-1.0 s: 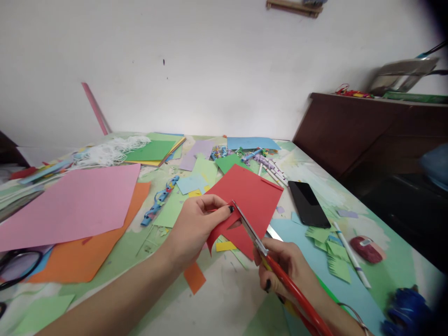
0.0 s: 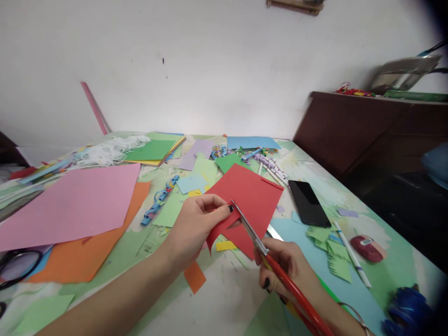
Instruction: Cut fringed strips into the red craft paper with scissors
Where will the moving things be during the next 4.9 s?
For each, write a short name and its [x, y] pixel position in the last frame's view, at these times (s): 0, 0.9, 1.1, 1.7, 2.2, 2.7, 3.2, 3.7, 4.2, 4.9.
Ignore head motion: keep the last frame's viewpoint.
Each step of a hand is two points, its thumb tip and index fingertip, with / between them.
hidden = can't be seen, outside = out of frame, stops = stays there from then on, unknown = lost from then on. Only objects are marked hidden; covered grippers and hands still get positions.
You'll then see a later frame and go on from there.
right hand: [257, 284]/[264, 274] [259, 281]/[261, 270] [255, 278]/[262, 270] [261, 278]/[264, 271] [255, 284]/[264, 273] [260, 281]/[264, 275] [256, 283]/[264, 275] [259, 282]/[263, 274] [265, 278]/[260, 272] [250, 278]/[265, 274]

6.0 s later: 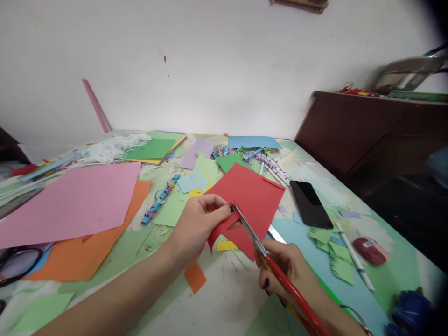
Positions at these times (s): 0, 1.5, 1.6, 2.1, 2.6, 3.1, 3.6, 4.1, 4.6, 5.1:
right hand: [254, 283]/[266, 277] [261, 275]/[265, 274] [255, 277]/[265, 275] [261, 278]/[262, 272] [257, 277]/[264, 274] [256, 279]/[266, 275] [257, 279]/[267, 276] [261, 275]/[267, 277] [260, 276]/[268, 275] [258, 284]/[263, 273]

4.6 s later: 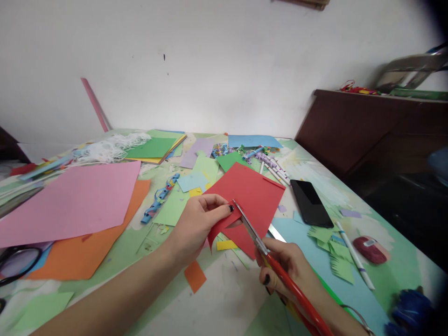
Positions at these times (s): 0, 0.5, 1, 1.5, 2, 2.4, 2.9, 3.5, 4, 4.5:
right hand: [259, 276]/[268, 275] [257, 283]/[262, 272] [256, 277]/[264, 273] [253, 278]/[267, 275] [254, 278]/[266, 274] [258, 285]/[262, 273] [259, 277]/[264, 274] [256, 273]/[267, 276] [258, 276]/[264, 275] [256, 277]/[264, 272]

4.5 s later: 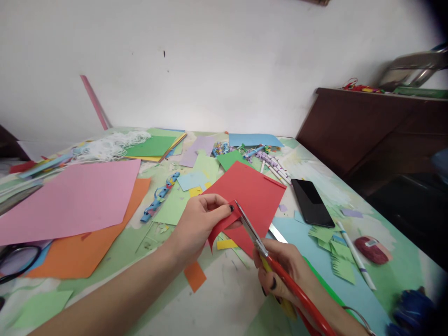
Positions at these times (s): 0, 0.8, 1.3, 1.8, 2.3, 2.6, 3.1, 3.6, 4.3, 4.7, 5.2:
right hand: [257, 277]/[264, 273] [254, 270]/[266, 274] [257, 280]/[264, 273] [254, 275]/[266, 274] [249, 273]/[268, 275] [254, 277]/[264, 273] [260, 278]/[262, 273] [249, 276]/[263, 274] [253, 270]/[266, 274] [257, 281]/[262, 271] [261, 279]/[266, 273]

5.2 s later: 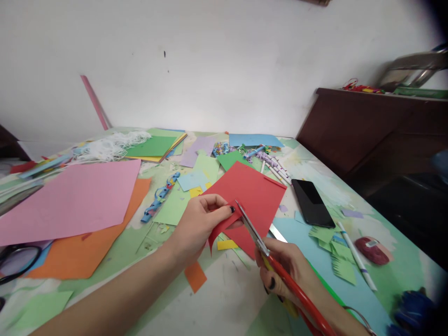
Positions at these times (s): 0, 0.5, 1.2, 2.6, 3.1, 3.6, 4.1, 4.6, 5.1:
right hand: [262, 279]/[267, 274] [265, 278]/[265, 277] [252, 277]/[267, 275] [254, 275]/[269, 275] [251, 275]/[267, 275] [262, 281]/[265, 275] [252, 279]/[268, 275] [251, 277]/[270, 275] [250, 275]/[272, 275]

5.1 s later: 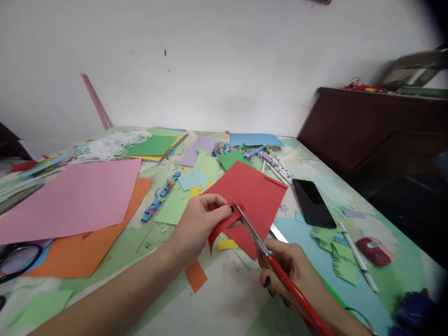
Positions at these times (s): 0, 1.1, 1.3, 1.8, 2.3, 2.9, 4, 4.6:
right hand: [251, 275]/[273, 275] [252, 280]/[269, 277] [252, 281]/[271, 275] [253, 279]/[269, 276] [262, 280]/[270, 276] [250, 275]/[269, 275] [256, 281]/[270, 279] [251, 276]/[269, 278]

